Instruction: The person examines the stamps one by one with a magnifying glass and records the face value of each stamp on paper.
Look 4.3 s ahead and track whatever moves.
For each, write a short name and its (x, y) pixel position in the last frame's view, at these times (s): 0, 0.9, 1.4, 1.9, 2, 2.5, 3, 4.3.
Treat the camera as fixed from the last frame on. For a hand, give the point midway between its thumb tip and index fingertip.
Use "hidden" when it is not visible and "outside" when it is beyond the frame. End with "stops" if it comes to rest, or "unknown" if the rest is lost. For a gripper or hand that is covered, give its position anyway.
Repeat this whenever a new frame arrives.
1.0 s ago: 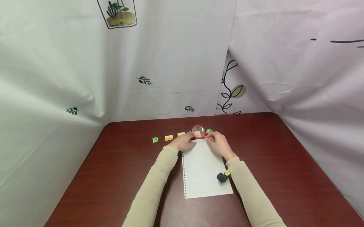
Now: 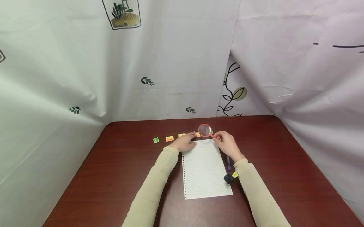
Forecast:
red magnifying glass: (208, 132) (233, 133) (244, 137) (249, 139) stops
left hand: (194, 140) (193, 140) (192, 142) (192, 145) (192, 145) (192, 147) (191, 150) (188, 157)
right hand: (212, 140) (238, 140) (249, 144) (254, 147) (254, 147) (255, 148) (254, 145) (228, 144)

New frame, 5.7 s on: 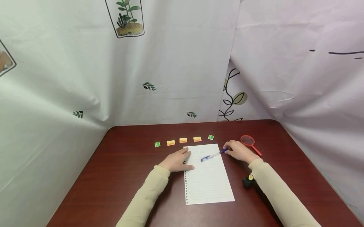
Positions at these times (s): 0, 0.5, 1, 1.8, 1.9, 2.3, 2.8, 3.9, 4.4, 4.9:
blue ballpoint pen: (214, 155) (212, 150) (214, 137) (234, 134) (234, 135) (234, 135) (229, 136) (221, 141) stops
right hand: (223, 153) (222, 153) (221, 147) (223, 142) (224, 142) (223, 143) (217, 143) (210, 148) stops

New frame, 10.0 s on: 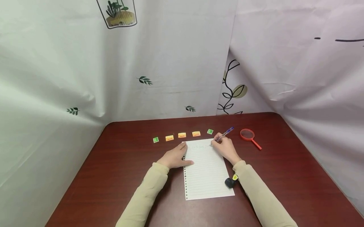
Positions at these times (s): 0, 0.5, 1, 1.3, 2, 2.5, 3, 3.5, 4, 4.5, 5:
blue ballpoint pen: (222, 137) (222, 137) (222, 136) (223, 135) (223, 136) (226, 135) (225, 136) (227, 136) (229, 137) (232, 145) (228, 152)
right hand: (212, 142) (212, 143) (212, 143) (213, 143) (213, 142) (214, 142) (214, 141) (214, 140) (217, 140) (226, 141) (229, 144)

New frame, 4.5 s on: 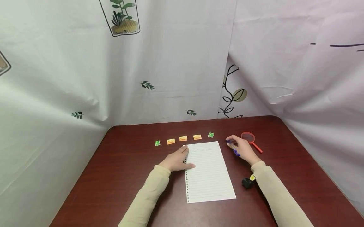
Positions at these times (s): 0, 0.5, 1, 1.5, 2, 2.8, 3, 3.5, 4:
blue ballpoint pen: (233, 148) (228, 154) (235, 156) stops
right hand: (226, 143) (229, 146) (235, 147) (235, 148) (235, 148) (244, 143) (252, 142) (254, 147) (254, 147)

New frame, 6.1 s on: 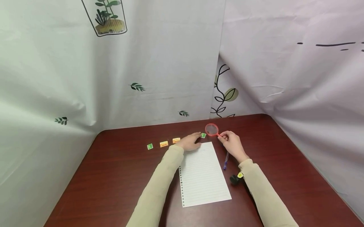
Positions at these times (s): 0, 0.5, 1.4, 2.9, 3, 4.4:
red magnifying glass: (215, 132) (209, 135) (208, 138) (214, 133) (215, 133) (240, 133)
right hand: (218, 138) (213, 141) (211, 145) (217, 139) (218, 139) (243, 139)

